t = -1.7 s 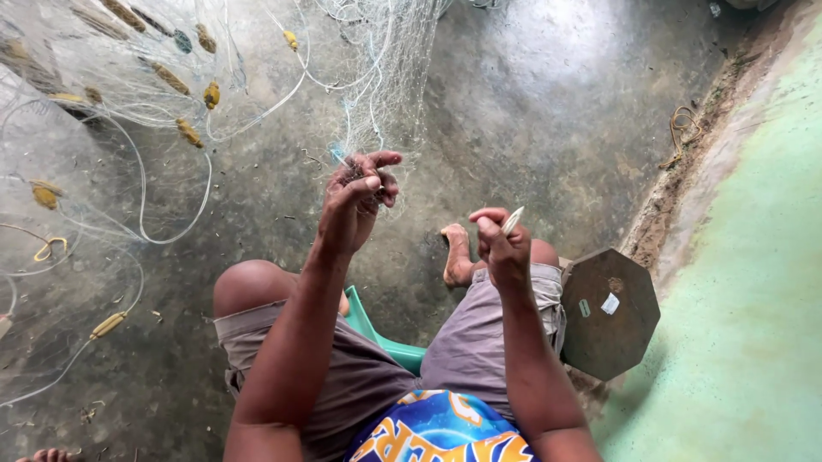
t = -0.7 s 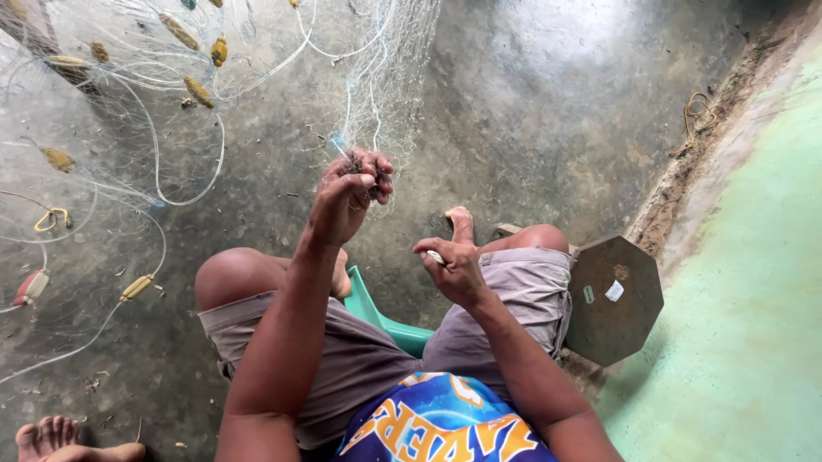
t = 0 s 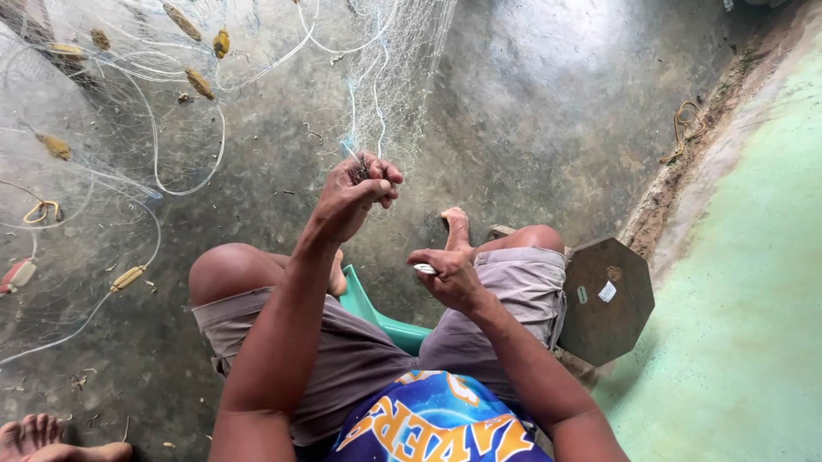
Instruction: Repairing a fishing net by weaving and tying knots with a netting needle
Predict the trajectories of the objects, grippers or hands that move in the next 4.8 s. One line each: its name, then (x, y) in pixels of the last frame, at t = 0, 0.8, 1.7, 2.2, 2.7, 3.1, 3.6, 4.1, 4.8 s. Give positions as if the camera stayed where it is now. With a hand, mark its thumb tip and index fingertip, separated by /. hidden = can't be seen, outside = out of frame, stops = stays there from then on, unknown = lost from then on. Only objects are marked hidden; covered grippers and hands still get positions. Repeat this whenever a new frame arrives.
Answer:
white netting needle: (426, 269) (524, 120) (439, 151) (442, 153) (443, 148) (434, 149) (441, 147) (555, 164) (590, 104)
translucent fishing net: (389, 82) (386, 69) (390, 68) (395, 73) (393, 66) (388, 66) (389, 68) (385, 67) (393, 67)
left hand: (391, 186)/(378, 175) (395, 175)/(377, 166) (405, 176)/(388, 167) stops
right hand: (419, 269)/(406, 262) (504, 110)/(498, 106) (408, 160)/(407, 160) (410, 162)/(411, 165) (414, 155)/(413, 155) (409, 153)/(410, 160) (412, 153)/(414, 155) (524, 179)/(518, 171) (546, 118)/(565, 110)

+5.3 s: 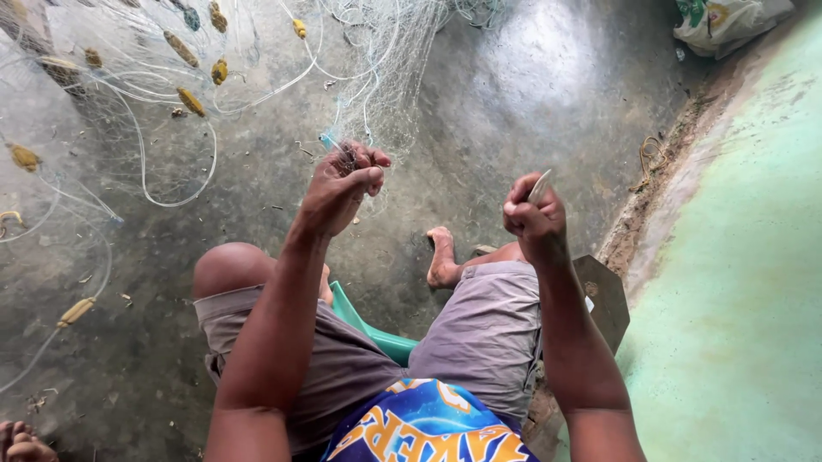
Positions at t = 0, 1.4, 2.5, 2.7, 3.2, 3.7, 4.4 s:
white netting needle: (536, 191) (268, 185) (443, 174) (442, 171) (435, 174) (495, 203) (442, 182)
translucent fishing net: (383, 80) (404, 75) (424, 88) (423, 86) (420, 83) stops
left hand: (380, 172)/(366, 161) (395, 169)/(384, 174) (426, 180)/(406, 172) stops
right hand: (508, 206)/(518, 198) (301, 212)/(287, 171) (444, 182)/(444, 172) (442, 179)/(445, 172) (439, 176)/(442, 166) (487, 210)/(493, 195) (443, 194)/(437, 186)

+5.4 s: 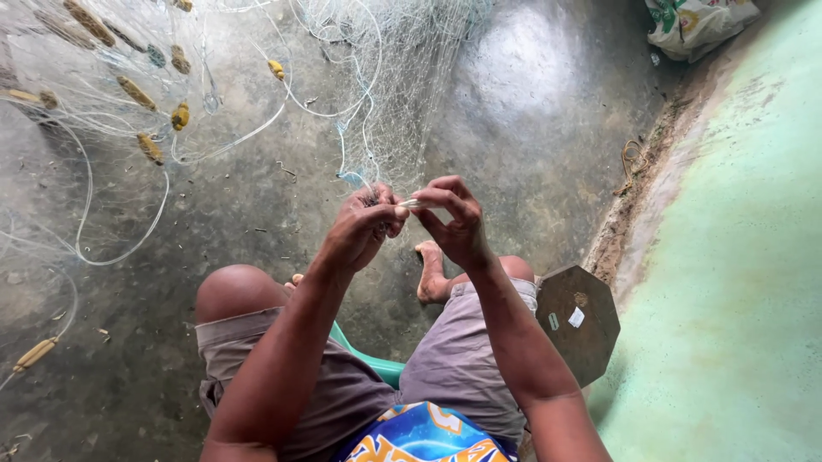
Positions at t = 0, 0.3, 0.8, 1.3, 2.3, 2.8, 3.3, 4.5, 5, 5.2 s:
white netting needle: (414, 203) (411, 200) (418, 201) (415, 226) (429, 293) (414, 312) (397, 328) (457, 288) (572, 285) (508, 287)
translucent fishing net: (392, 110) (392, 109) (388, 107) (387, 102) (380, 112) (376, 120) (374, 123) (345, 118) (346, 107) (346, 105)
left hand: (406, 211)/(386, 202) (407, 210)/(386, 200) (409, 212)/(389, 201) (404, 199)/(386, 197) (391, 200)/(368, 196) (388, 195)/(363, 198) (386, 194)/(358, 200) (333, 210)/(330, 205) (321, 189)/(322, 187) (315, 185)/(317, 183)
right hand: (414, 207)/(414, 195) (413, 203)/(413, 191) (414, 208)/(419, 189) (398, 236)/(405, 217) (411, 297)/(405, 294) (398, 317)/(393, 316) (389, 333)/(384, 336) (437, 299)/(428, 297) (549, 285)/(536, 254) (476, 315)/(454, 295)

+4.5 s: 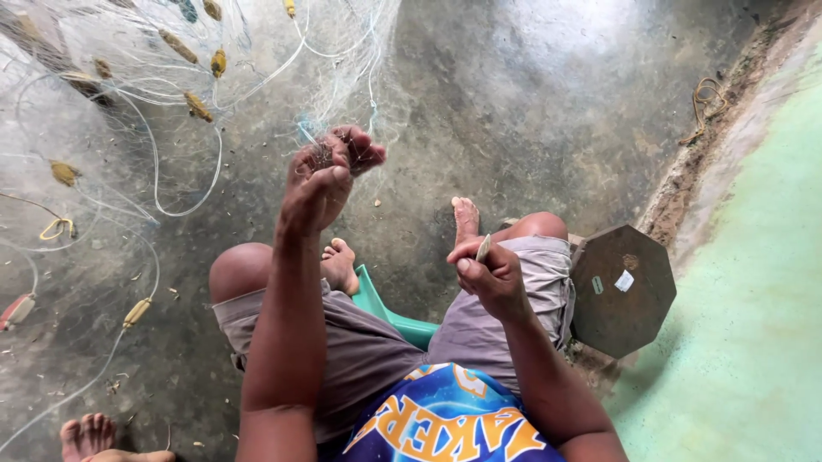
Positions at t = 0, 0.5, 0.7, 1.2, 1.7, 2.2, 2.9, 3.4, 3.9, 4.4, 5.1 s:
white netting needle: (483, 250) (603, 246) (525, 248) (392, 135) (395, 143) (395, 178) (515, 115) (531, 1) outside outside (434, 159)
translucent fishing net: (353, 71) (355, 59) (355, 56) (346, 56) (354, 59) (367, 57) (369, 48) (369, 51) (368, 91) (394, 13) (397, 58)
left hand: (347, 172)/(345, 166) (335, 150)/(337, 148) (330, 147)/(332, 144) (330, 150)/(330, 147) (347, 157)/(345, 155) (366, 158)/(364, 151) (367, 152)/(363, 146) (379, 159)/(364, 157) (388, 164)/(363, 166) (406, 169)/(383, 170) (415, 162)/(394, 162)
right hand: (462, 261)/(453, 259) (576, 245)/(562, 211) (488, 278)/(467, 258) (402, 138)/(415, 122) (391, 150)/(404, 130) (394, 178)/(397, 168) (524, 126)/(499, 102) outside outside outside (433, 163)/(449, 151)

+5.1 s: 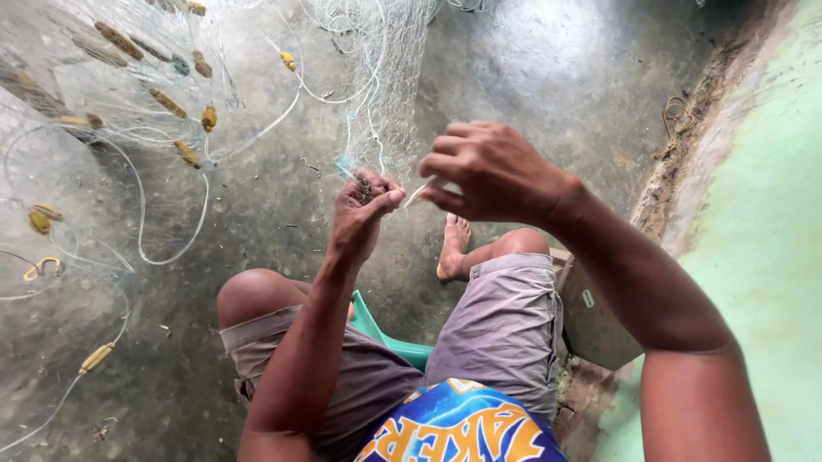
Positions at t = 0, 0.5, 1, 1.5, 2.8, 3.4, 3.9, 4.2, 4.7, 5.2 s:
white netting needle: (423, 190) (432, 179) (419, 188) (412, 201) (428, 292) (487, 255) (461, 150) (434, 155) (435, 160) (438, 169)
translucent fishing net: (383, 98) (392, 101) (392, 100) (390, 97) (391, 112) (371, 106) (373, 101) stops
left hand: (404, 192)/(384, 193) (414, 199)/(392, 196) (412, 200)/(391, 197) (412, 202)/(395, 199) (407, 218)/(388, 214) (386, 202)/(367, 197) (399, 194)/(376, 193) (401, 192)/(381, 193) stops
right hand: (422, 194)/(436, 181) (427, 183)/(431, 176) (418, 187)/(422, 180) (394, 209)/(391, 186) (416, 293)/(406, 296) (458, 259)/(444, 258) (445, 134)/(434, 137) (426, 130)/(430, 133) (433, 136)/(435, 132) (439, 144)/(442, 138)

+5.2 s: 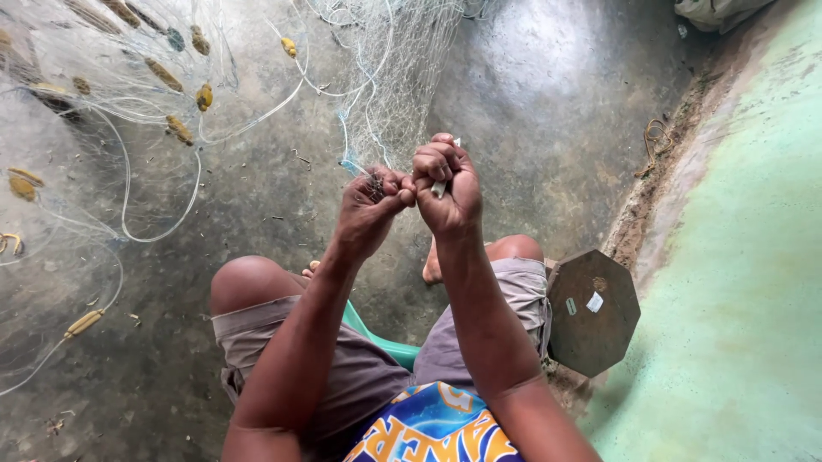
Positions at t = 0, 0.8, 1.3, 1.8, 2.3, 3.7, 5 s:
white netting needle: (446, 169) (455, 172) (484, 210) (483, 224) (498, 244) (388, 295) (400, 170)
translucent fishing net: (390, 90) (393, 86) (390, 85) (388, 89) (381, 88) (379, 110) (358, 97)
left hand: (413, 193)/(393, 189) (418, 198)/(397, 194) (413, 172)/(402, 181) (405, 169)/(380, 184) (386, 184)/(369, 186) (372, 208)/(366, 191) (354, 196)/(341, 186)
right hand: (449, 144)/(452, 139) (462, 147)/(465, 144) (476, 193)/(469, 196) (463, 219)/(454, 225) (476, 231)/(463, 233) (374, 289)/(361, 276) (403, 174)/(400, 167)

